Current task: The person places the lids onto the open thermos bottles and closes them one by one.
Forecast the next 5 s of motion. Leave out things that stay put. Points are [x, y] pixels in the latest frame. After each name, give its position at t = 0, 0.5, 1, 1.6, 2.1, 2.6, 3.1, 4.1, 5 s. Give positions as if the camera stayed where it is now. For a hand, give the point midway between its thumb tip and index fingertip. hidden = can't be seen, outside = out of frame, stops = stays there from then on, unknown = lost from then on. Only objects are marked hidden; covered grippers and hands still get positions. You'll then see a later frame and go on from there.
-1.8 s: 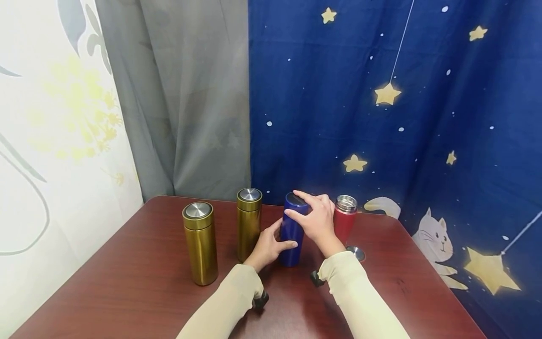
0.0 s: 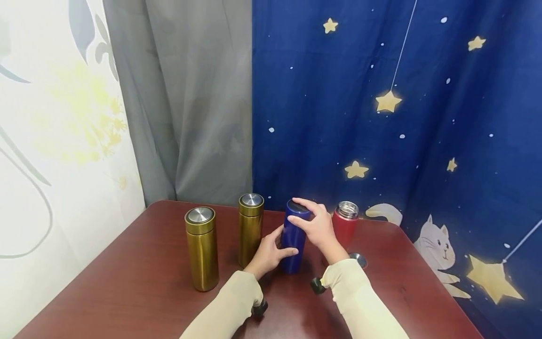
right hand: [287, 208] [286, 206] [287, 208] [290, 212] [288, 211] [285, 208] [284, 207] [295, 210] [302, 232]

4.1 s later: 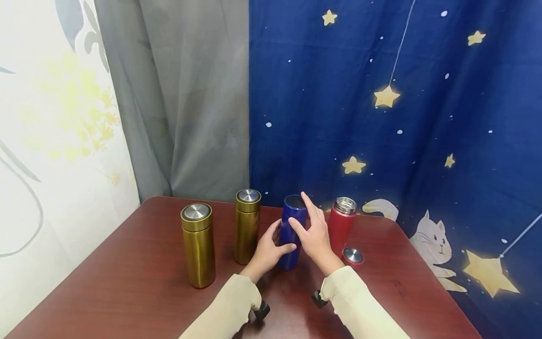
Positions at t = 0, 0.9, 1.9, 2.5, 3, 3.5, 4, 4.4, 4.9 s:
left hand: [284, 231] [279, 232] [293, 243] [309, 247] [312, 250] [315, 250] [326, 233] [326, 228] [330, 226]
right hand: [292, 207] [299, 229] [306, 254] [325, 256] [342, 256] [344, 255] stops

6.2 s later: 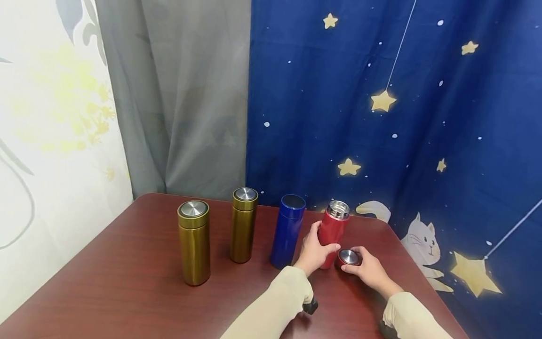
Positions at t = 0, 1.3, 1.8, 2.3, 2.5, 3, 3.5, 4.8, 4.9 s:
red thermos lid with steel top: [349, 259] [356, 215] [346, 208] [341, 206] [337, 207] stops
right hand: [343, 259] [354, 215] [343, 207] [338, 204] [334, 205] [334, 209] [332, 210] stops

